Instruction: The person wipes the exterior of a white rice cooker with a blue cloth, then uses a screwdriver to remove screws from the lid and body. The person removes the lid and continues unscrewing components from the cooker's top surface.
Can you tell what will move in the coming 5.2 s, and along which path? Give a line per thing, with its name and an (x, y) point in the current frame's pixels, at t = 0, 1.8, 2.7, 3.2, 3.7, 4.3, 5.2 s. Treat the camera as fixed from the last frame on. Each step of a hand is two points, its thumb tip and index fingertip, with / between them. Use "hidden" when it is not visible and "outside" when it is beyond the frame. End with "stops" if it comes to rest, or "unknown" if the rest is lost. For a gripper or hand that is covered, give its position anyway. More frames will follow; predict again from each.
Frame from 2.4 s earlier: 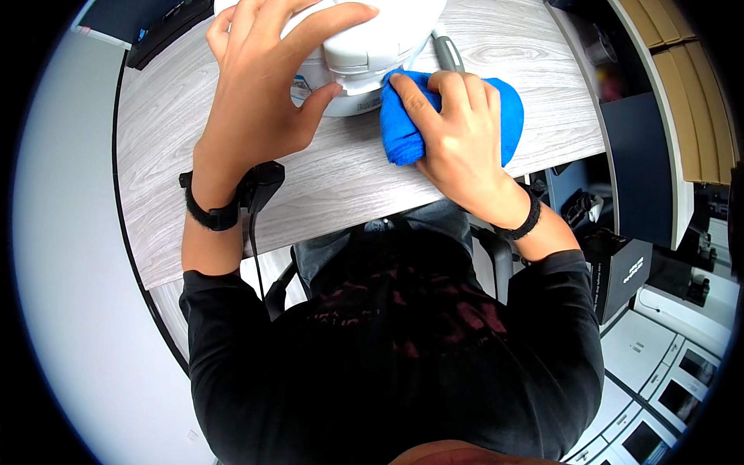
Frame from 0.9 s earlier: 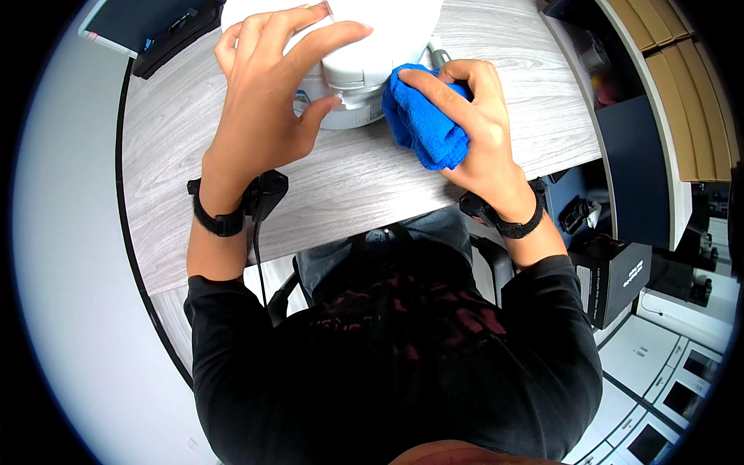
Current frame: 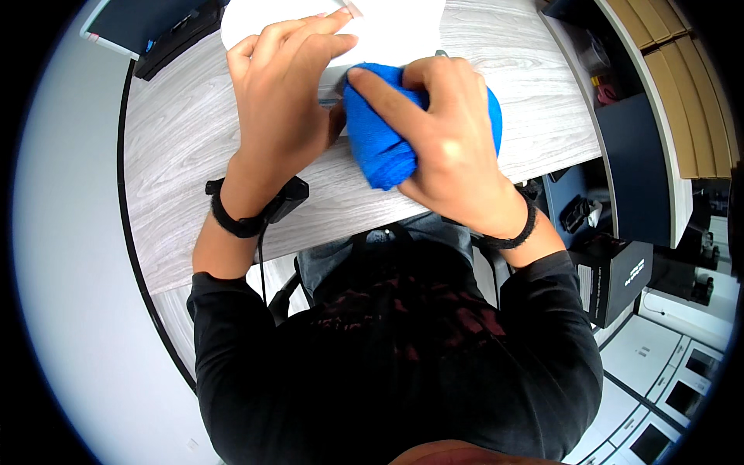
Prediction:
blue cloth: (395, 122) (420, 114) (416, 113) (434, 109) (426, 110) (418, 111) (437, 87)
left hand: (348, 85)/(356, 41) (353, 92)/(359, 43) (353, 92)/(359, 43) (355, 94)/(361, 43) (353, 100)/(362, 44) (299, 100)/(326, 23) (326, 86)/(348, 36)
right hand: (389, 135)/(357, 84) (434, 128)/(397, 67) (427, 123)/(389, 66) (443, 123)/(410, 62) (440, 123)/(402, 65) (412, 118)/(393, 65) (447, 89)/(424, 58)

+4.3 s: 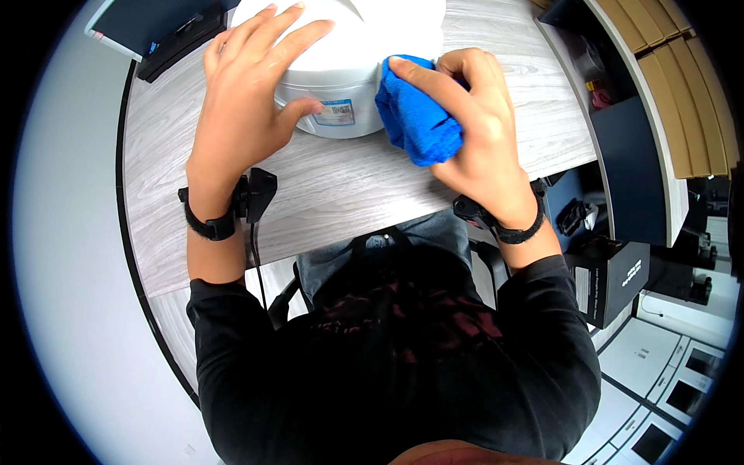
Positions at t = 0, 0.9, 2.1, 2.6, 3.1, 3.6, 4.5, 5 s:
white rice cooker: (343, 56) (343, 59) (350, 66) (346, 64) (345, 66) stops
blue cloth: (418, 114) (436, 92) (433, 120) (415, 134) (386, 144) (408, 147) (420, 140) (417, 142)
left hand: (301, 104)/(331, 28) (329, 89)/(352, 41) (326, 97)/(345, 37) (349, 96)/(350, 38) (354, 93)/(348, 36) (355, 88)/(355, 35) (340, 85)/(336, 36) (334, 84)/(331, 38)
right hand: (413, 122)/(395, 69) (446, 95)/(423, 64) (430, 121)/(413, 93) (409, 143)/(388, 111) (386, 152)/(352, 128) (376, 156)/(352, 139) (417, 150)/(385, 118) (410, 150)/(376, 119)

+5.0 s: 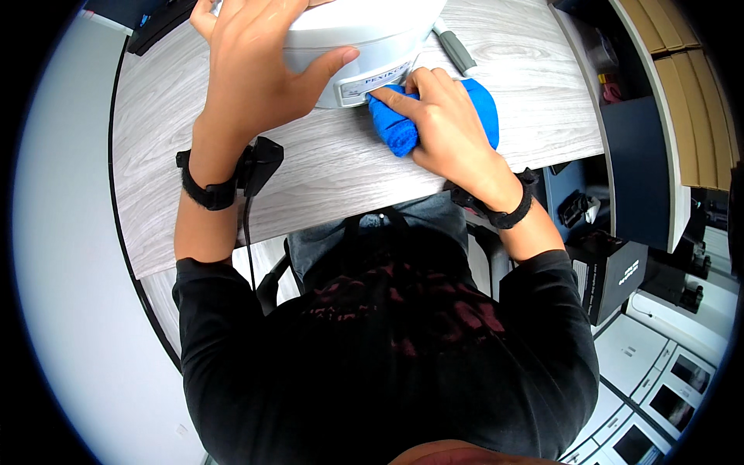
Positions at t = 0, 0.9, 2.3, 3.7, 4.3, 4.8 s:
blue cloth: (421, 117) (424, 119) (420, 115) (432, 90) (439, 92) (440, 99)
left hand: (333, 50)/outside (331, 52)/outside (332, 52)/(328, 1) (332, 51)/outside stops
right hand: (412, 126)/(377, 91) (419, 127)/(385, 95) (402, 119)/(377, 99) (445, 92)/(422, 58) (433, 93)/(411, 68) (426, 105)/(402, 84)

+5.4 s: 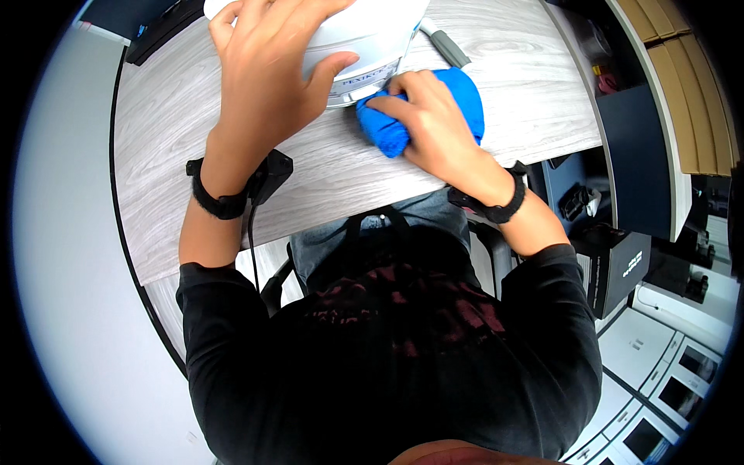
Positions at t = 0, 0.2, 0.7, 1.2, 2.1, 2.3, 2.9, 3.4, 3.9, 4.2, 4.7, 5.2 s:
white rice cooker: (328, 37) (331, 39) (333, 30) (332, 25) (328, 23) (326, 21) (292, 26) (284, 23) (284, 18) (288, 5) outside outside
blue cloth: (409, 112) (422, 104) (393, 102) (382, 110) (411, 118) (439, 98) (472, 63) (422, 57) (412, 40) (467, 38) (543, 55) (554, 69)
left hand: (336, 56)/outside (326, 63)/outside (320, 51)/outside (346, 58)/outside (335, 55)/outside (323, 56)/(340, 2) (212, 70)/(225, 19) (332, 58)/(294, 11) (304, 39)/(259, 14) (301, 23)/outside (384, 40)/(384, 25) (394, 51)/(397, 44)
right hand: (403, 125)/(375, 105) (440, 112)/(410, 74) (397, 109)/(367, 79) (391, 120)/(357, 85) (409, 125)/(378, 102) (445, 103)/(419, 66) (444, 65)/(447, 17) (407, 69)/(393, 22) (394, 54)/(386, 6) (434, 51)/(438, 2) (528, 50)/(517, 24) (444, 64)/(457, 38)

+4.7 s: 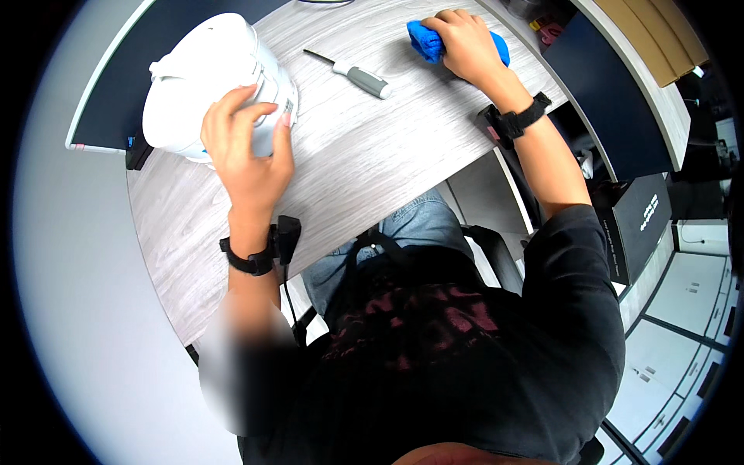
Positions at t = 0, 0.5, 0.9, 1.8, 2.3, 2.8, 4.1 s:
blue cloth: (448, 43) (463, 44) stops
gray-handled screwdriver: (353, 74) (355, 73) (350, 74) (340, 85) (339, 85) (335, 88) (314, 74)
left hand: (280, 114)/(270, 105) (296, 116)/(293, 111) (286, 121)/(282, 121) (292, 97)/(302, 99) (298, 94)/(301, 101) (301, 95)/(301, 100) (227, 111)/(195, 87)
right hand: (447, 42)/(423, 23) (372, 94)/(377, 64) (371, 89)/(379, 73) (425, 86)/(409, 89) (432, 92)/(414, 90) (429, 94)/(412, 90) (403, 74)/(394, 66)

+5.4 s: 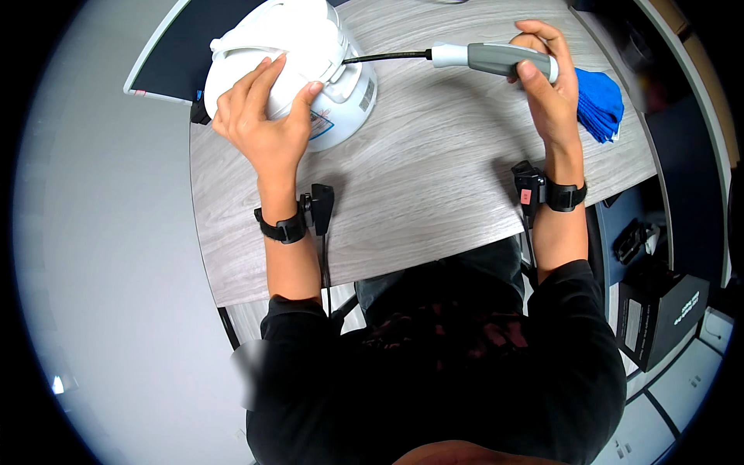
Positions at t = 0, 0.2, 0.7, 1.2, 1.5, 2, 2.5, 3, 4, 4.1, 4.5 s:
right hand: (517, 57)/(515, 25) (512, 46)/(504, 38) (512, 56)/(504, 38) (507, 56)/(503, 35) (517, 56)/(509, 30) (506, 61)/(507, 35) stops

